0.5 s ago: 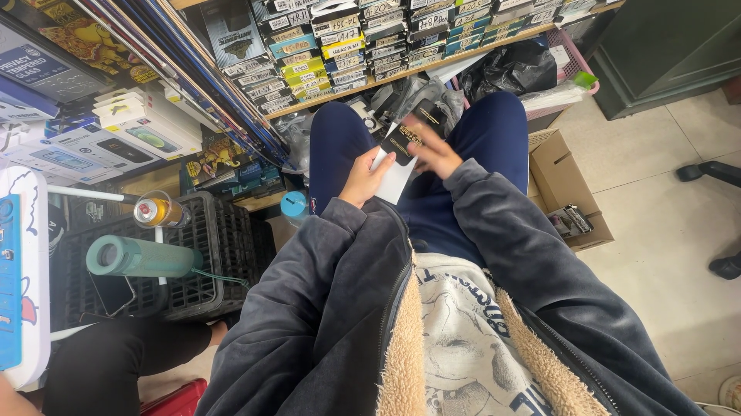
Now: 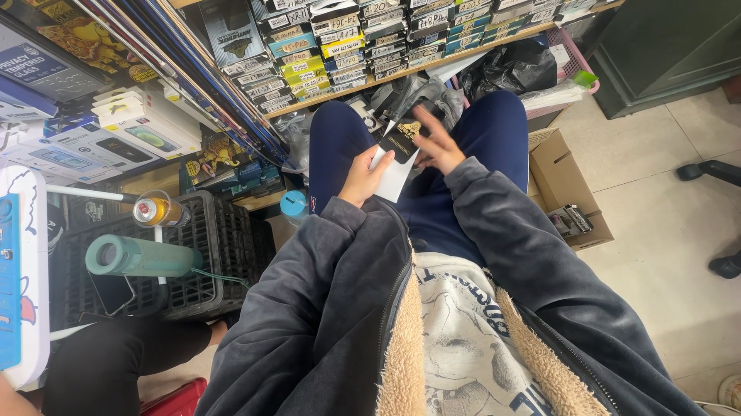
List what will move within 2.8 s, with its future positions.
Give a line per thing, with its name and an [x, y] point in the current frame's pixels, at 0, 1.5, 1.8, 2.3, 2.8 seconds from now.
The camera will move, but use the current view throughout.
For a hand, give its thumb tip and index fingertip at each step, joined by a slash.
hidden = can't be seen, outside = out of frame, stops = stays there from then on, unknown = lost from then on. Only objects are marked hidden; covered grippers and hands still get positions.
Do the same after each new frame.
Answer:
right hand: [415, 136]/[418, 107] [405, 148]/[395, 141] [422, 130]/[437, 101] [418, 132]/[421, 108] [401, 156]/[388, 139]

